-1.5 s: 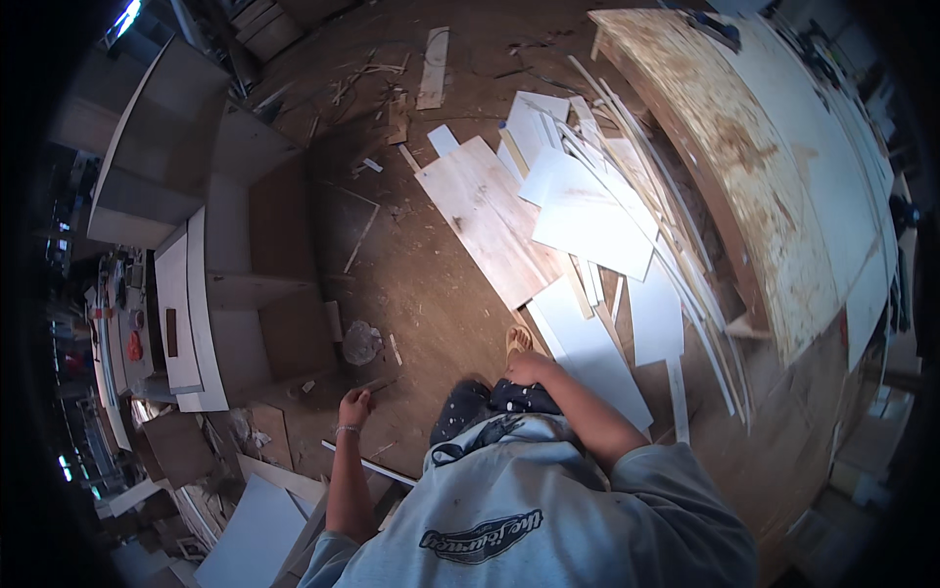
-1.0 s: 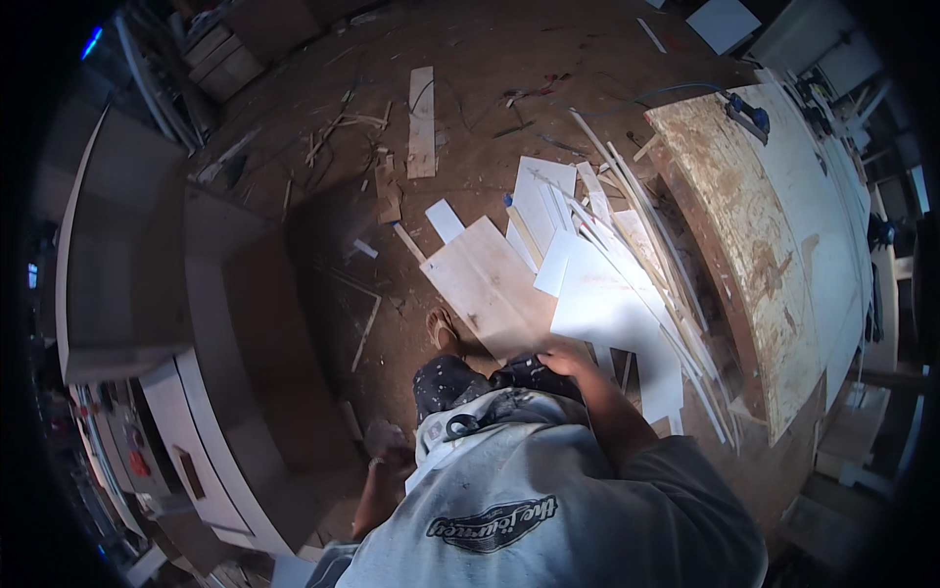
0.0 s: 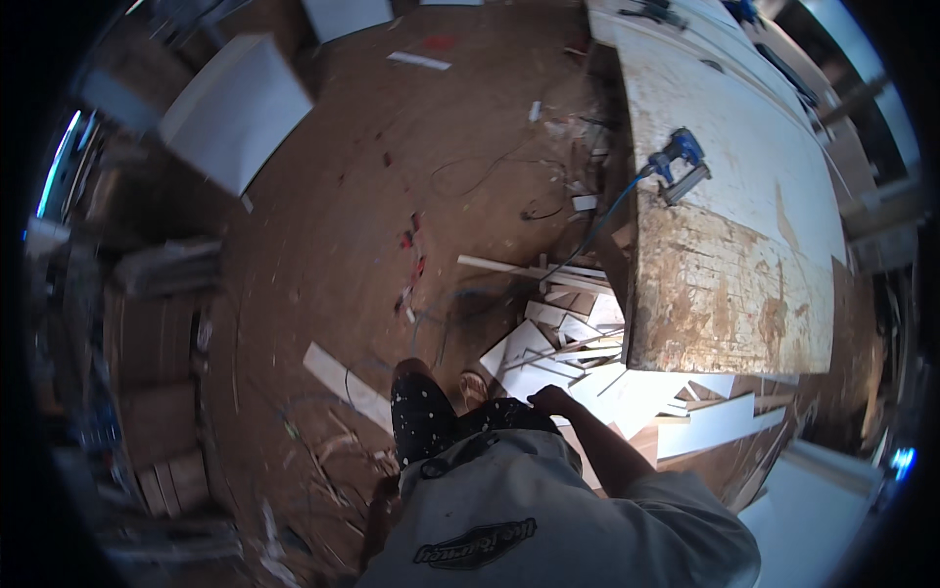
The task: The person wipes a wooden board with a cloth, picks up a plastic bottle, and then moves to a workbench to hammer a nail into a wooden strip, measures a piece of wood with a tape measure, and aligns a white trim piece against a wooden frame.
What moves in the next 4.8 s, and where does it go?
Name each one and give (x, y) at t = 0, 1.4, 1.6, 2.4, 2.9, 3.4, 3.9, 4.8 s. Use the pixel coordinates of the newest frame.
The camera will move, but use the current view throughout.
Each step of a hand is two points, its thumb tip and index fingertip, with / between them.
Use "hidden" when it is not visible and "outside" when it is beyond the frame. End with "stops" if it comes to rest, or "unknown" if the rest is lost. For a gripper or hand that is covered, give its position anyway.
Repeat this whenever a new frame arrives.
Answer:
long wooden T-shaped saw fence: hidden (668, 33) (672, 34) outside (675, 11) (672, 29) (690, 33) (690, 33)
claw hammer with black handle: hidden (644, 13) (644, 13) (656, 7) (659, 20) (638, 12) (698, 52) (699, 58)
left hand: (381, 470)/(389, 473) (549, 21)/(549, 27) (614, 10)/(613, 14) outside/(640, 0) (645, 1)/(644, 6) (654, 18)/(651, 26) stops
right hand: (531, 411)/(533, 404) (594, 61)/(588, 70) (617, 57)/(617, 68) outside (660, 11)/(657, 14) (644, 7)/(641, 9) (704, 44)/(702, 45) (705, 51)/(703, 52)

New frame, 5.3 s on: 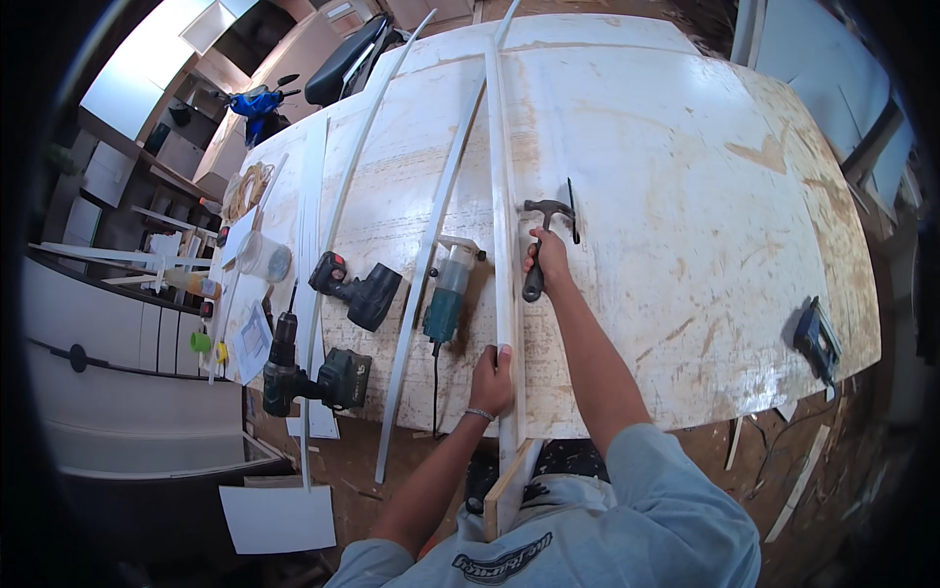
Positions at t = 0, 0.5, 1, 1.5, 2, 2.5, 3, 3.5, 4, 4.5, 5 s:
long wooden T-shaped saw fence: (505, 257) (497, 253) (543, 258) (543, 258) (547, 274) (550, 274) (553, 291) (553, 291) (555, 282) (547, 265) (530, 237)
claw hammer with black handle: (542, 243) (553, 260) (744, 342) (710, 351) (712, 350) (712, 346) (710, 346) (709, 349) (712, 349) (671, 358) (490, 370)
left hand: (506, 346)/(504, 359) (508, 346)/(504, 350) (580, 364)/(562, 327) (579, 373)/(530, 337) (571, 377)/(515, 336) (569, 394)/(525, 346) (523, 361)/(518, 359) (552, 367)/(552, 361) (568, 355)/(565, 358) (527, 356)/(514, 346) (366, 393)/(373, 384)
right hand: (533, 230)/(527, 234) (544, 248)/(537, 251) (734, 339)/(736, 329) (706, 371)/(717, 351) (707, 366)/(719, 353) (707, 361)/(719, 350) (705, 360)/(718, 349) (705, 363)/(717, 350) (707, 363)/(719, 351) (666, 361)/(669, 348) (496, 388)/(487, 363)

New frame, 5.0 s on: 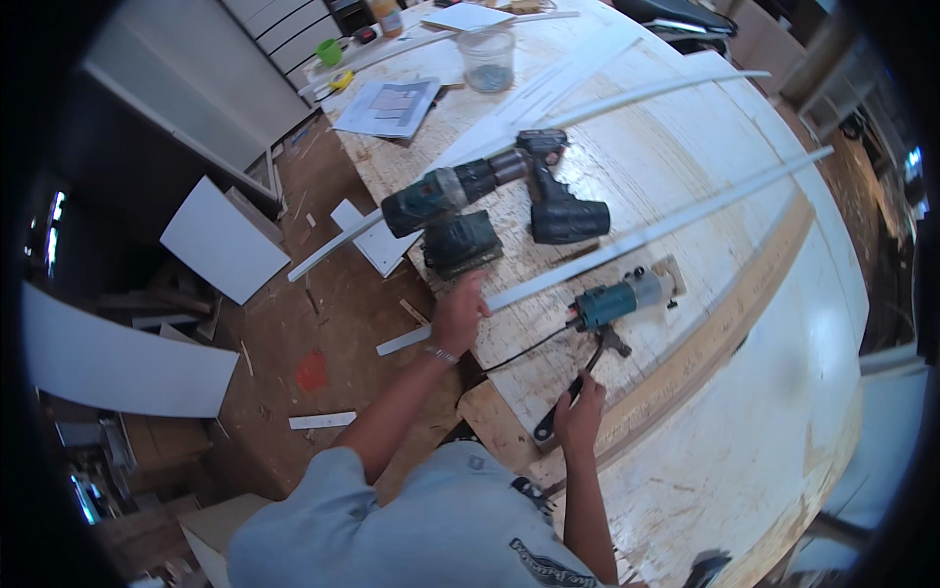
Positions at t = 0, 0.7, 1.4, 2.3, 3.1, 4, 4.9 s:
long wooden T-shaped saw fence: (702, 350) (702, 350) (702, 350) (702, 350) (708, 356) (688, 366) (687, 368)
yellow tape measure: (341, 81) (346, 81) (320, 141) (526, 533) (746, 460) (757, 407) (756, 405)
left hand: (475, 285)/(485, 280) (362, 93)/(345, 79) (302, 141)/(325, 139) (516, 516)/(518, 506) (679, 412)/(680, 354) (677, 396)/(684, 351) (676, 398)/(684, 351)
right hand: (569, 396)/(584, 372) (580, 404)/(594, 399) (506, 424)/(522, 429) (516, 533)/(534, 511) (732, 458)/(746, 448) (749, 407)/(758, 397) (749, 405)/(758, 395)

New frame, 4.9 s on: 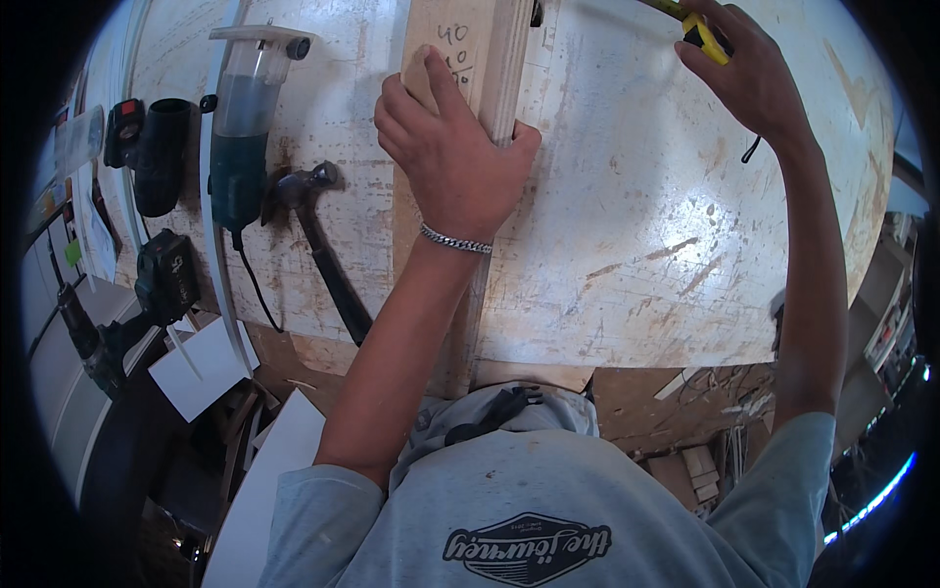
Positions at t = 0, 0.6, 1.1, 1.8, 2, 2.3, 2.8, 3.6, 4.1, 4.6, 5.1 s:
yellow tape measure: (705, 40) (706, 43) (671, 20) stops
right hand: (691, 43)/(698, 14) (692, 47)/(701, 21) (654, 24)/outside (647, 26)/outside stops

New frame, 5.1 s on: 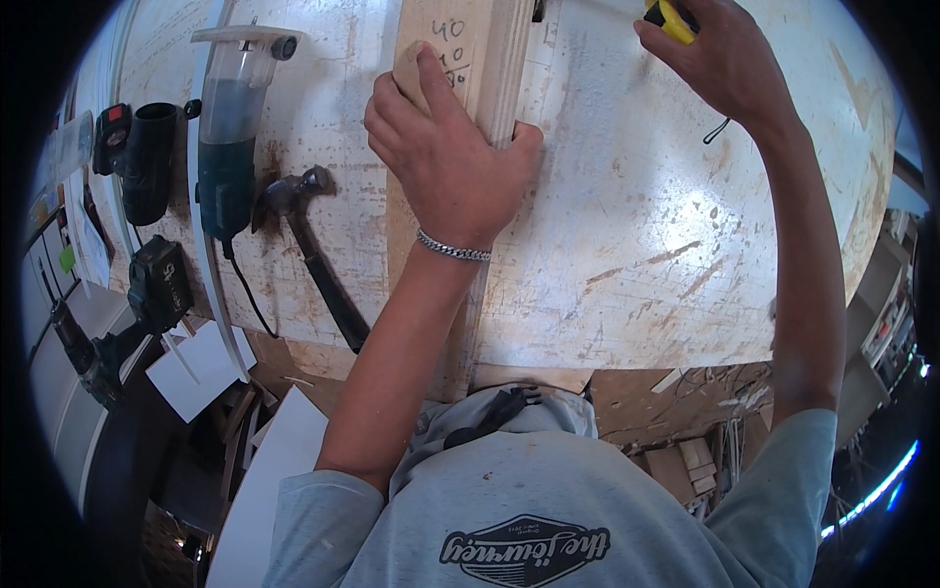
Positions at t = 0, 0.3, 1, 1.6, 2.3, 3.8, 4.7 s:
long wooden T-shaped saw fence: (461, 73) (462, 73) (461, 73) (461, 72) (460, 71) outside outside
claw hammer with black handle: (310, 248) (310, 248) (310, 248) (310, 248) (310, 248) (314, 265) (602, 41)
yellow tape measure: (671, 21) (671, 21) (669, 21) (668, 21) (667, 22) (310, 121) (310, 121)

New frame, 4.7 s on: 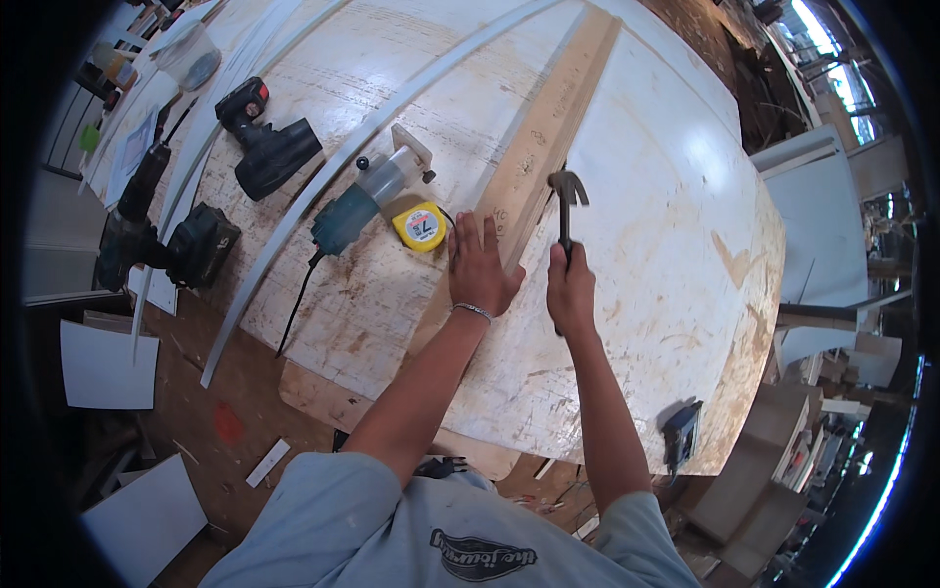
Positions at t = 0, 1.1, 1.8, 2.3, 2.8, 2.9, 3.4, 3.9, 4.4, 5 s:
long wooden T-shaped saw fence: (514, 198) (513, 199) (498, 205) (511, 217) (513, 222) (514, 224) (522, 212) (539, 171) stops
claw hammer with black handle: (566, 238) (553, 207) (544, 314) (487, 381) (499, 377) (487, 383) (490, 357) (421, 317) (422, 324) (423, 332)
thin white-faced wooden strip: hidden hidden hidden hidden hidden hidden hidden (74, 148) (146, 83) (119, 119)
left hand: (519, 266)/(486, 214) (515, 265)/(485, 215) (491, 253)/(478, 214) (483, 251)/(484, 218) (484, 253)/(484, 220) (486, 250)/(487, 218) (471, 278)/(471, 265) unknown
right hand: (556, 246)/(554, 252) (545, 209)/(544, 224) (528, 320)/(527, 336) (476, 386)/(486, 399) (475, 388)/(486, 399) (478, 386)/(487, 397) (473, 372)/(482, 357) (405, 332)/(415, 300) (353, 444)/(384, 442) (345, 457)/(363, 445)

